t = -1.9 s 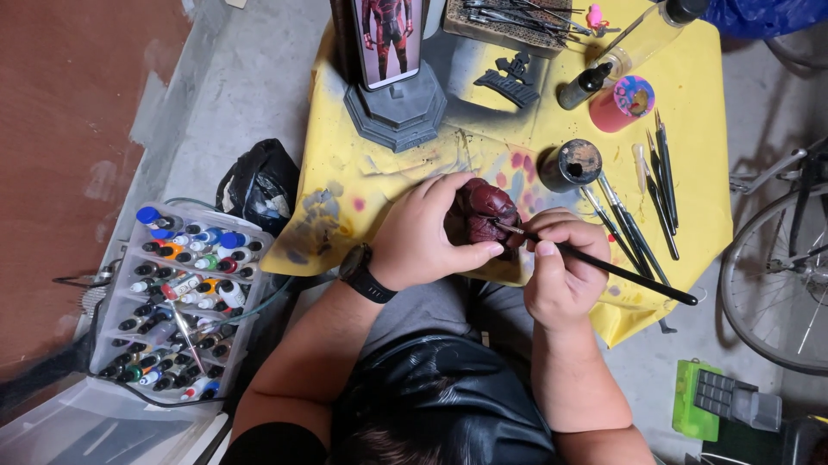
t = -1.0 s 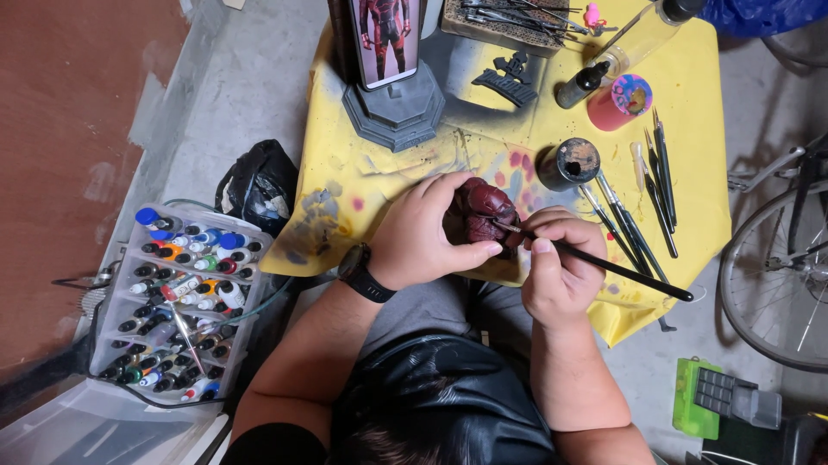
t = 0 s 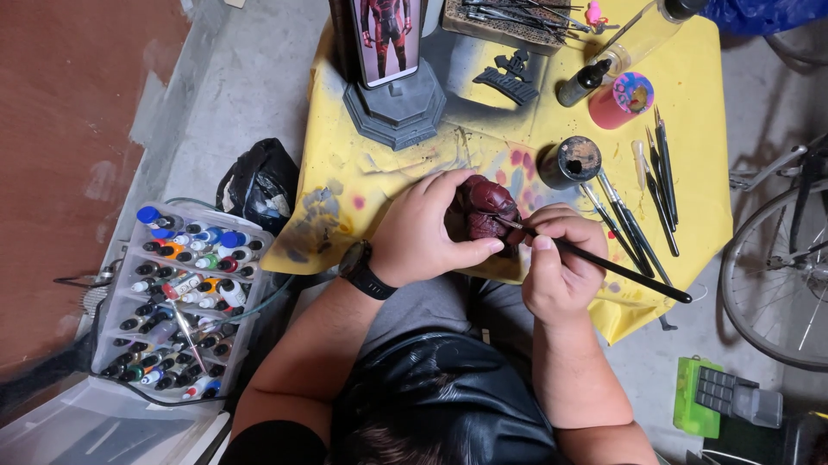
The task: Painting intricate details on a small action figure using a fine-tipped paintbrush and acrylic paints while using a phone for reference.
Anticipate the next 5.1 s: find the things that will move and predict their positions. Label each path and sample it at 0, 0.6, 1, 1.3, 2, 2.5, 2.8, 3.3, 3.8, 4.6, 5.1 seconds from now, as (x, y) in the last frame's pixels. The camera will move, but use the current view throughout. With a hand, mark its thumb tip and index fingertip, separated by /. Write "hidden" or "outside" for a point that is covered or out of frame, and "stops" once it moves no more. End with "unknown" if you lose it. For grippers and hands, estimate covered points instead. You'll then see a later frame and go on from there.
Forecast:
dark red action figure: (489, 213) (489, 213) (494, 212) (493, 211) (478, 218) (482, 226) (485, 226) (499, 234) (520, 230) (518, 216) (495, 205)
long black fine-tipped paintbrush: (593, 260) (614, 267) (646, 271) (644, 274) (585, 279) (621, 287) (573, 281) (579, 277) (597, 287) (566, 284) (596, 318)
left hand: (496, 247)/(473, 172) (492, 246)/(474, 170) (481, 247)/(469, 163) (478, 244)/(468, 161) (475, 262)/(474, 171) (463, 254)/(467, 174) (461, 255)/(467, 165) (477, 277)/(481, 175) (486, 270)/(490, 194) (506, 237)/(493, 185) (491, 211)/(479, 161)
right hand: (543, 231)/(544, 230) (567, 247)/(569, 242) (609, 246)/(614, 242) (606, 248)/(609, 244) (527, 252)/(528, 251) (585, 255)/(584, 243) (527, 268)/(559, 237) (517, 273)/(566, 236) (529, 273)/(589, 265) (499, 260)/(561, 263) (535, 302)/(609, 289)

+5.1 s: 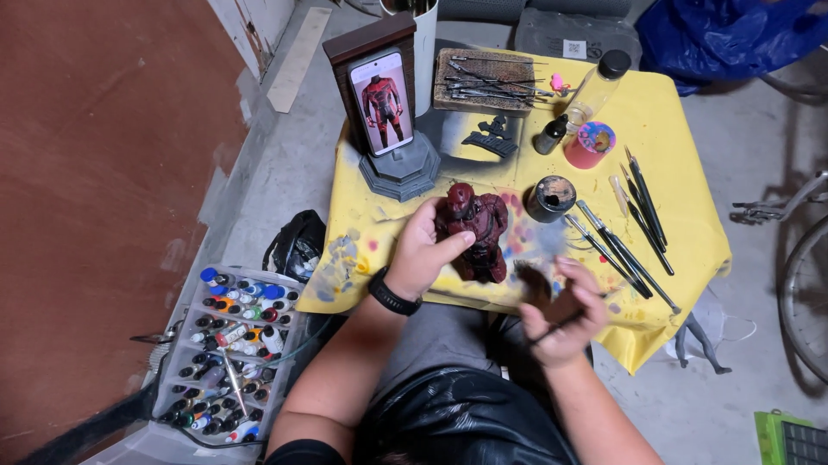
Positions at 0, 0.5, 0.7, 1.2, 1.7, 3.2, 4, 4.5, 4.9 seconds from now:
dark red action figure: (477, 231) (479, 228) (479, 230) (478, 221) (493, 198) (488, 196) (484, 206) (502, 226) (516, 217)
long black fine-tipped paintbrush: (573, 318) hidden hidden hidden (633, 252) (617, 246) (580, 250) (573, 260) (581, 264)
left hand: (474, 236)/(461, 198) (474, 229)/(464, 196) (473, 230)/(463, 197) (469, 227)/(461, 194) (491, 217)/(488, 177) (462, 186)/(475, 161) (457, 183)/(472, 169) (477, 193)/(493, 180) (503, 270)/(479, 205)
right hand: (520, 310)/(579, 291) (780, 354)/(802, 363) (766, 334)/(780, 328) (805, 360)/(775, 281) (634, 234)/(622, 216) (607, 226)/(608, 213) (543, 232)/(566, 217) (531, 242)/(562, 223) (534, 243)/(577, 237)

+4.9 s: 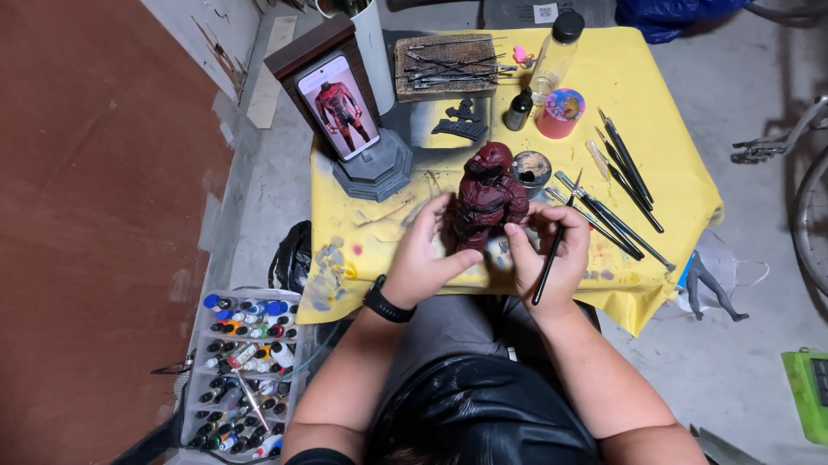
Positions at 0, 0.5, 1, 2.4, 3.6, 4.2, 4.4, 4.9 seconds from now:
dark red action figure: (486, 201) (478, 198) (457, 202) (457, 207) (437, 237) (448, 257) (452, 264) (452, 268)
long black fine-tipped paintbrush: (558, 239) (547, 252) (613, 194) (615, 195) (573, 286) (566, 285) (570, 284) (561, 291)
left hand: (479, 256)/(449, 194) (477, 240)/(462, 196) (456, 237)/(437, 192) (452, 241)/(437, 198) (439, 267)/(433, 203) (452, 265)/(436, 215) (430, 239)/(438, 219) (434, 242)/(441, 224)
right hand: (509, 224)/(550, 212) (503, 233)/(543, 220) (574, 185)/(575, 178) (581, 184)/(577, 183) (523, 282)/(520, 272) (520, 283)/(526, 271) (523, 283)/(529, 274) (512, 294)/(516, 284)

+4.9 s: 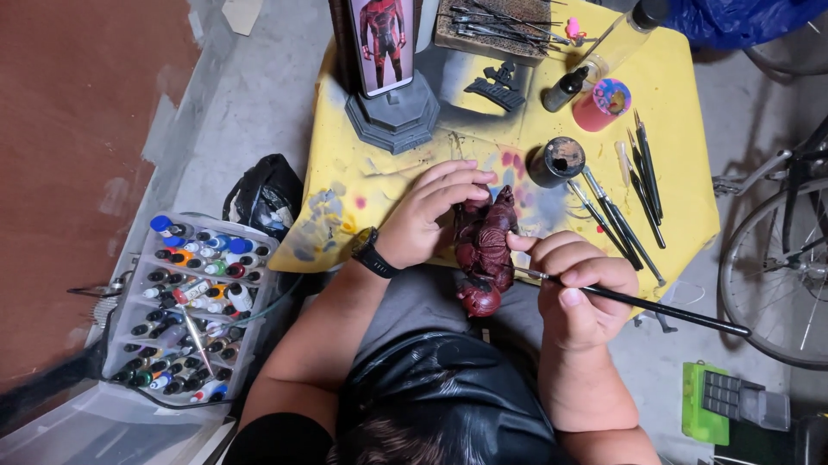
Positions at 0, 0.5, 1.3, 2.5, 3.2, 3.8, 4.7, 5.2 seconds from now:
dark red action figure: (485, 247) (489, 245) (502, 245) (508, 247) stops
long black fine-tipped paintbrush: (629, 300) (633, 291) (667, 283) (654, 294) (651, 295) (653, 295) stops
left hand: (466, 213)/(488, 195) (468, 212)/(493, 195) (448, 226)/(493, 197) (456, 231)/(496, 201) stops
right hand: (568, 292)/(573, 280) (575, 281)/(579, 272) (606, 280)/(606, 272) (588, 284)/(587, 279) (583, 280)/(582, 277) (588, 280)/(587, 277) stops

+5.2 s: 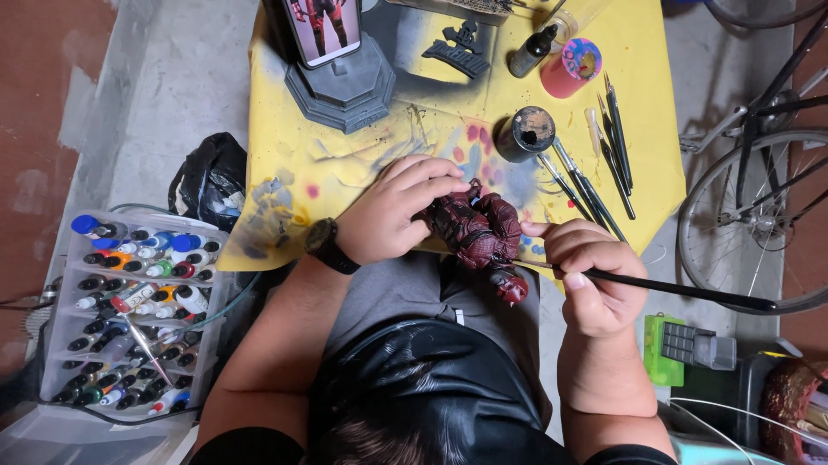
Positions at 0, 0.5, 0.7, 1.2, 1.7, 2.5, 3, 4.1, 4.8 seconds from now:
dark red action figure: (479, 236) (479, 236) (478, 236) (478, 236) (479, 236) (466, 218) (453, 210) (461, 230) (463, 233)
long black fine-tipped paintbrush: (638, 283) (637, 285) (637, 284) (639, 284) (639, 282) (654, 184) (604, 159) (648, 281) (636, 289)
left hand: (423, 215)/(465, 188) (422, 214)/(466, 187) (422, 214)/(467, 187) (419, 215)/(465, 187) (422, 216)/(466, 188) (420, 209)/(460, 174) (445, 217)/(448, 165) (429, 203)/(453, 175) (417, 204)/(457, 176)
right hand: (568, 270)/(565, 268) (568, 270)/(564, 267) (568, 274)/(563, 270) (571, 273)/(566, 270) (571, 274)/(568, 268) (606, 173)/(601, 169) (571, 147)/(566, 146) (560, 275)/(558, 266) (548, 279)/(544, 272)

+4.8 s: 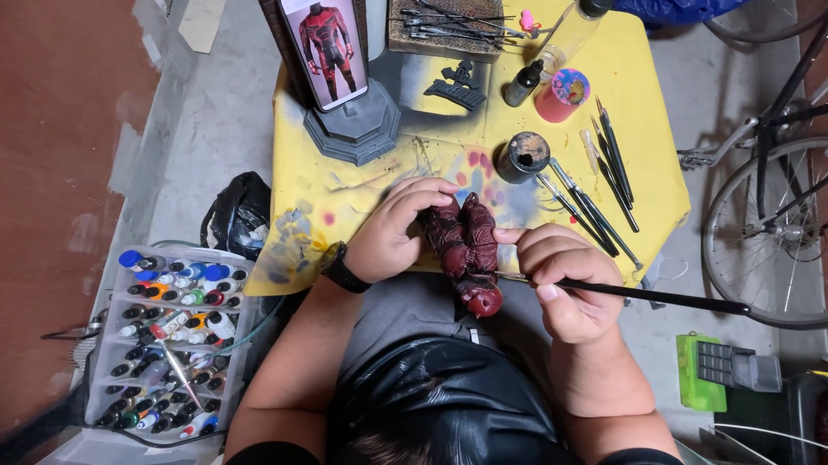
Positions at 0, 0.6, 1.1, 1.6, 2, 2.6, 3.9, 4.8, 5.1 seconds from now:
dark red action figure: (464, 249) (465, 250) (465, 251) (465, 240) (464, 208) (467, 199) (470, 232) (475, 234) (477, 234)
long black fine-tipped paintbrush: (621, 291) (625, 290) (622, 295) (676, 226) (598, 183) (628, 192) (633, 315) (610, 314) (611, 314)
left hand: (422, 225)/(454, 197) (422, 227)/(455, 198) (426, 226)/(455, 198) (417, 221)/(445, 190) (405, 209)/(422, 179) (408, 208)/(421, 178) (466, 269)/(464, 203) (457, 267)/(463, 206) (454, 265)/(462, 208)
right hand: (540, 285)/(536, 279) (544, 286)/(540, 279) (540, 283)/(540, 277) (619, 210)/(612, 205) (563, 171)/(559, 167) (585, 175)/(580, 171) (559, 293)/(560, 280) (537, 286)/(542, 278) (538, 286)/(543, 278)

